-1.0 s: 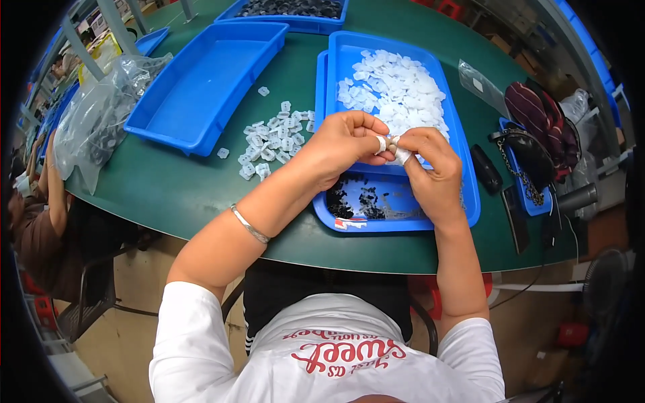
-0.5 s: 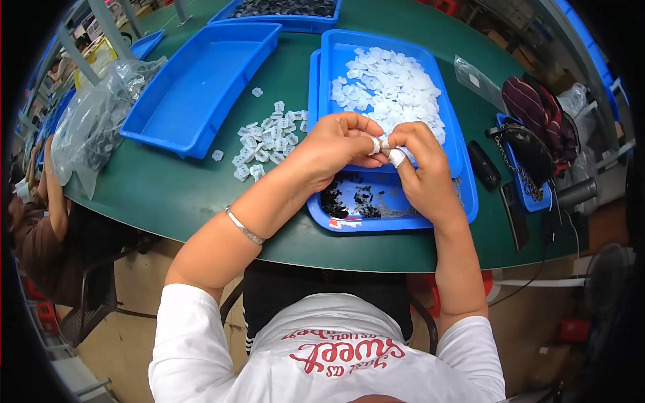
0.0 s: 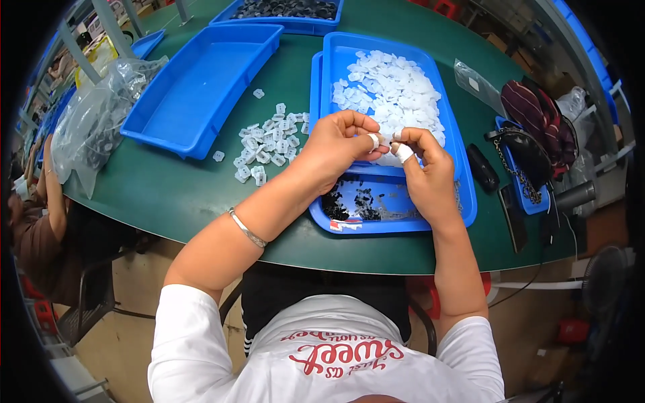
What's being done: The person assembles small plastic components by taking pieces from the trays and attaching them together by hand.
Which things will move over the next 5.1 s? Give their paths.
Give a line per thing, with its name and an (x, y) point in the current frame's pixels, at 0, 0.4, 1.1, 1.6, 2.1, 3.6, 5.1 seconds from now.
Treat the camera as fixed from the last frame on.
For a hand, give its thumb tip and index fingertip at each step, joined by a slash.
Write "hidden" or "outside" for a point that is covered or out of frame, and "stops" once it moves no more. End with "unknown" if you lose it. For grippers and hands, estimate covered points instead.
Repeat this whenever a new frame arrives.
tiny black plastic insert: hidden hidden hidden hidden (381, 193) (396, 140) (394, 142)
right hand: (401, 149)/(401, 138) (402, 152)/(404, 140) (399, 152)/(393, 142) (396, 204)/(394, 196) (391, 199)/(386, 193) (399, 143)/(397, 140) (399, 145)/(396, 141)

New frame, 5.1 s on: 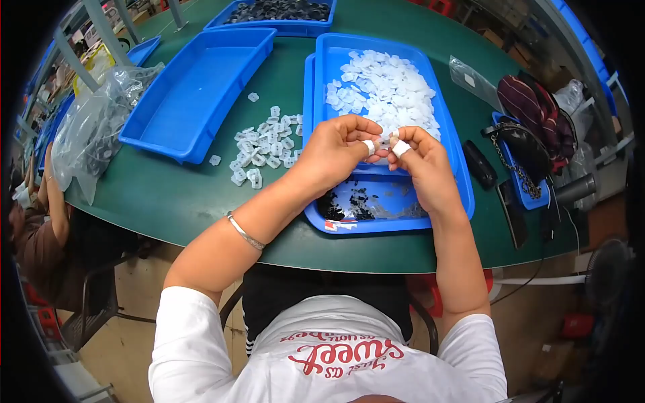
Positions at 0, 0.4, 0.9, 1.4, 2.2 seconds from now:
left hand: (376, 143)/(379, 131) (374, 144)/(377, 134) (297, 115)/(294, 112) (349, 137)/(352, 124) (358, 134)/(362, 126)
right hand: (394, 143)/(391, 139) (393, 146)/(390, 139) (365, 184)/(360, 176) (363, 208)/(358, 202) (381, 205)/(374, 197)

